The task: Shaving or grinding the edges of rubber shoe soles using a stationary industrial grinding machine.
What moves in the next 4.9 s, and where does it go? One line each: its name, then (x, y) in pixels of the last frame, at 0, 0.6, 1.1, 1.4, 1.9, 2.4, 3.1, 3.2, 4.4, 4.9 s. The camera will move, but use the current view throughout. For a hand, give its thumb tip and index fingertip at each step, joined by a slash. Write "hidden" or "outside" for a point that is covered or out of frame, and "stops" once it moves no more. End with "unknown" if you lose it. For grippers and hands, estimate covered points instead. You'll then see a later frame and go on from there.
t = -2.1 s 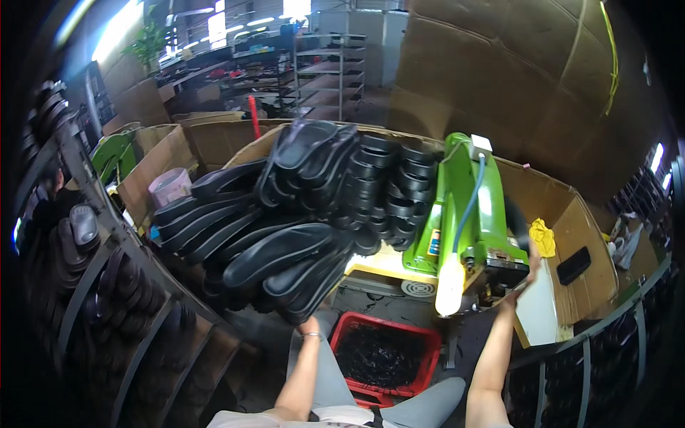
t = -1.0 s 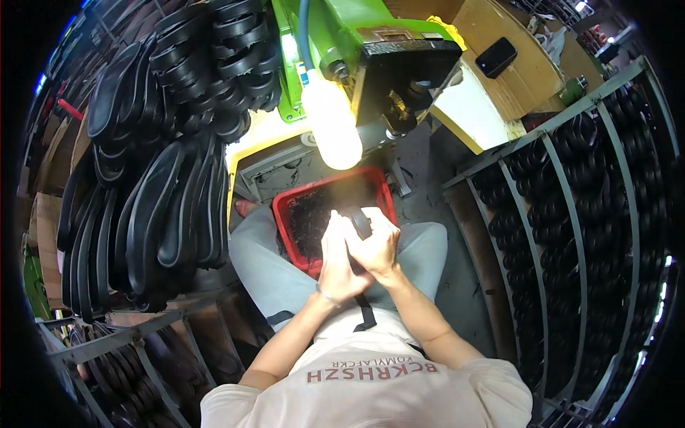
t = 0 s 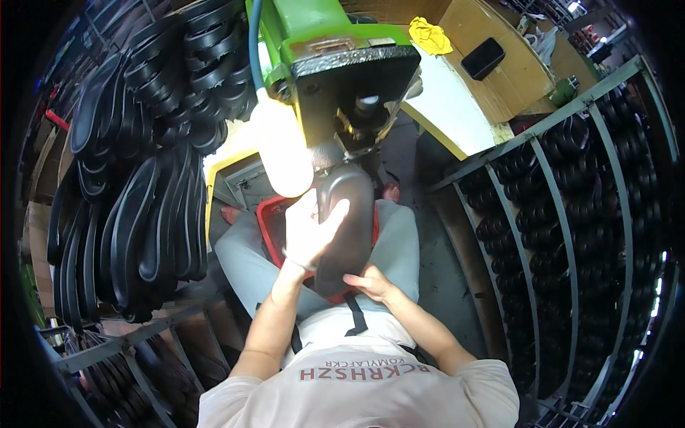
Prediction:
black rubber shoe sole: (345, 230) (376, 203) (308, 228) (320, 238) (352, 241) (394, 214) (304, 234) (308, 240) (424, 85) (424, 85)
black rubber shoe sole: hidden hidden hidden hidden hidden hidden hidden hidden (355, 44) (399, 225)
left hand: (343, 207)/(337, 203) (329, 205)/(317, 188) (252, 254)/(241, 238) (318, 260)/(314, 230) (324, 222)/(315, 206) (348, 217)/(336, 195) (239, 241)/(231, 231) (256, 258)/(249, 254) (309, 229)/(310, 225) (377, 237)/(364, 198)
right hand: (346, 278)/(337, 261) (430, 186)/(437, 176) (353, 191)/(361, 176) (320, 201)/(340, 182) (385, 288)/(379, 273) (460, 191)/(459, 179) (353, 192)/(371, 164) (334, 201)/(356, 171) (358, 67)/(376, 66) (395, 222)/(407, 187)

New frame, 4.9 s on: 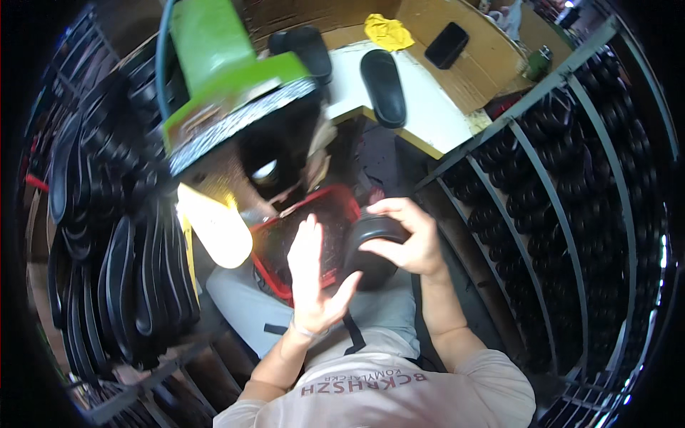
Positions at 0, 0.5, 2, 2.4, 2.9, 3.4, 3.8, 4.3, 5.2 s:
black rubber shoe sole: (371, 251) (325, 260) (308, 270) (345, 258) (319, 245) (289, 279) (397, 175) (430, 99) (426, 114)
black rubber shoe sole: (310, 53) (310, 53) (310, 53) (310, 53) (310, 53) (310, 53) (310, 53) (310, 53) (341, 258)
left hand: (351, 267)/(329, 232) (313, 234)/(304, 230) (309, 248)/(304, 233) (311, 249)/(303, 236) (271, 273)/(256, 254) (271, 311)/(261, 296) (317, 273)/(307, 256) (297, 263)/(298, 260) (348, 267)/(333, 244)
right hand: (367, 249)/(373, 210) (338, 305)/(331, 289) (307, 239)/(317, 214) (382, 294)/(377, 275) (382, 194)/(383, 174) (286, 248)/(293, 201) (454, 139)/(464, 131) (412, 128)/(433, 118) (350, 263)/(360, 213)

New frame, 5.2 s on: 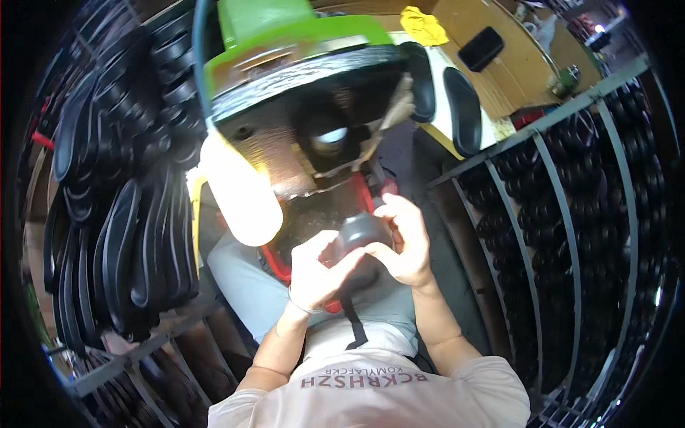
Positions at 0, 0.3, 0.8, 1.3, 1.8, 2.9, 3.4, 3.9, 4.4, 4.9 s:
black rubber shoe sole: (360, 246) (332, 249) (358, 220) (274, 260) (317, 254) (289, 238) (299, 261) (415, 120) (413, 76) (417, 76)
black rubber shoe sole: hidden hidden hidden hidden hidden hidden hidden (321, 45) (321, 45) (324, 59)
left hand: (362, 257)/(349, 232) (327, 223)/(313, 230) (312, 231)/(297, 214) (254, 295)/(246, 277) (301, 238)/(298, 224) (249, 246)/(237, 226) (293, 287)/(282, 286) (375, 218)/(375, 203) (287, 200)/(290, 201) (314, 232)/(310, 223)
right hand: (363, 253)/(382, 203) (343, 291)/(337, 270) (427, 197)/(432, 188) (319, 218)/(345, 183) (323, 287)/(324, 259) (380, 179)/(387, 166) (298, 231)/(316, 196) (414, 159)/(418, 147) (416, 97)/(433, 91) (337, 103)/(337, 83)

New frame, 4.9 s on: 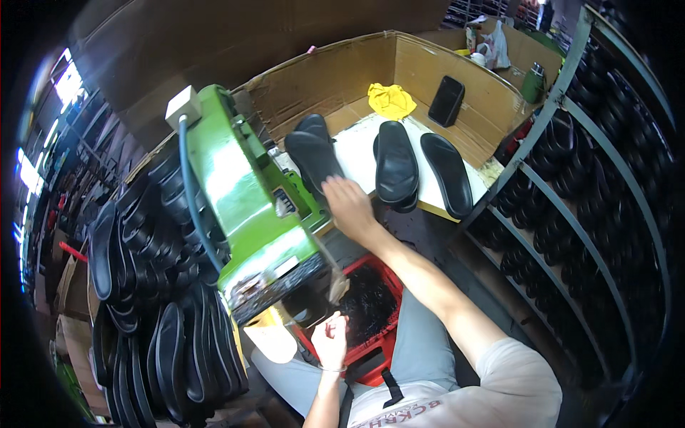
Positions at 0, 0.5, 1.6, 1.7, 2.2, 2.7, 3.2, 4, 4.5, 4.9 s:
black rubber shoe sole: (316, 166) (363, 336) (317, 332) (310, 343) (342, 337) (376, 320) (310, 340) (428, 240) (453, 168) (449, 161)
black rubber shoe sole: hidden hidden hidden hidden hidden hidden hidden (314, 151) (324, 145) (343, 162)
left hand: (345, 318)/(341, 312) (369, 325)/(358, 315) (286, 349)/(272, 336) (277, 362)/(262, 349) (349, 314)/(344, 312) (348, 329)/(334, 319) (282, 358)/(270, 344) (407, 309)/(402, 293) (342, 179)/(318, 168) (354, 192)/(329, 186)
right hand: (338, 204)/(332, 187) (391, 348)/(396, 321) (391, 270)/(393, 245) (372, 291)/(371, 261) (357, 325)/(361, 297) (445, 308)/(446, 294) (375, 295)/(371, 266) (425, 289)/(435, 269) (463, 189)/(468, 185) (457, 178)/(472, 171)

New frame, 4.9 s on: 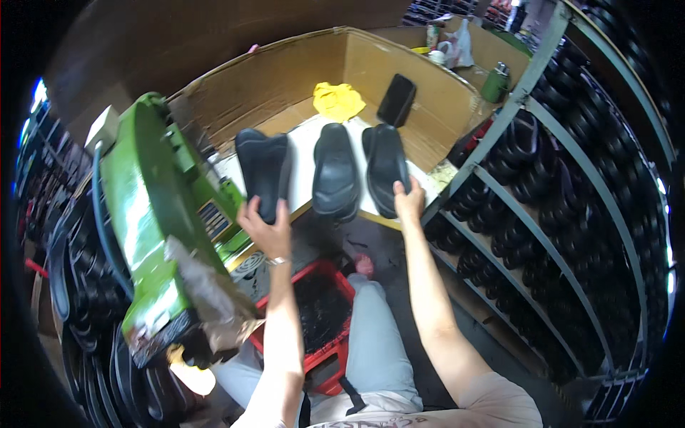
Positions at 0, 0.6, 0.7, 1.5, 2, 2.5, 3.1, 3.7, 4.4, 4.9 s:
black rubber shoe sole: (387, 169) (350, 200) stops
black rubber shoe sole: (267, 177) (294, 362) (306, 356) (281, 339) (261, 372) (312, 350) (309, 341) (319, 357) (318, 362) (324, 325)
left hand: (285, 205)/(260, 199) (287, 375)/(258, 350) (296, 348)/(285, 334) (249, 358)/(237, 347) (280, 379)/(270, 361) (283, 352)/(269, 339) (264, 347)/(257, 338) (271, 350)/(266, 343) (267, 352)/(255, 336) (268, 356)/(250, 342)
right hand: (400, 184)/(417, 177) (357, 346)/(348, 329) (353, 365)/(345, 348) (358, 294)/(360, 271) (266, 338)/(266, 315) (374, 365)/(369, 350) (361, 333)/(359, 323) (384, 378)/(374, 364) (379, 388)/(370, 372) (380, 258)/(379, 244)

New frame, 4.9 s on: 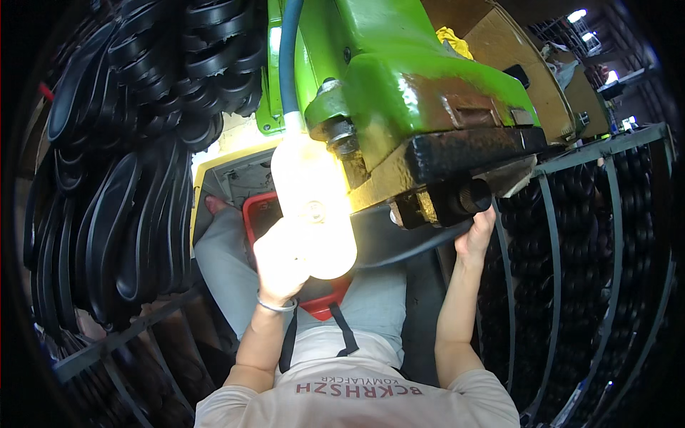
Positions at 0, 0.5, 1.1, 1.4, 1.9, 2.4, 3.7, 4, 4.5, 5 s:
black rubber shoe sole: (391, 238) (296, 260) (349, 258) (473, 106) (434, 100) (456, 107) (456, 107) hidden hidden hidden
black rubber shoe sole: hidden hidden (397, 51) (397, 51) (397, 51) (410, 64) (375, 265) (359, 267) (407, 248) (401, 229)
left hand: (326, 249)/(307, 227) (227, 276)/(206, 255) (307, 293)/(299, 278) (118, 273)/(96, 274) (105, 271)/(80, 267) (152, 294)/(139, 287) (351, 254)/(344, 248) (345, 236)/(341, 229) (353, 245)/(344, 226) (356, 235)/(348, 221)
right hand: (470, 198)/(470, 187) (372, 225)/(380, 204) (384, 225)/(396, 199) (500, 155)/(510, 152) (441, 137)/(458, 138) (372, 110)/(376, 86) (338, 313)/(334, 298) (343, 311)/(339, 299) (453, 250)/(456, 234) (458, 217)/(459, 199)

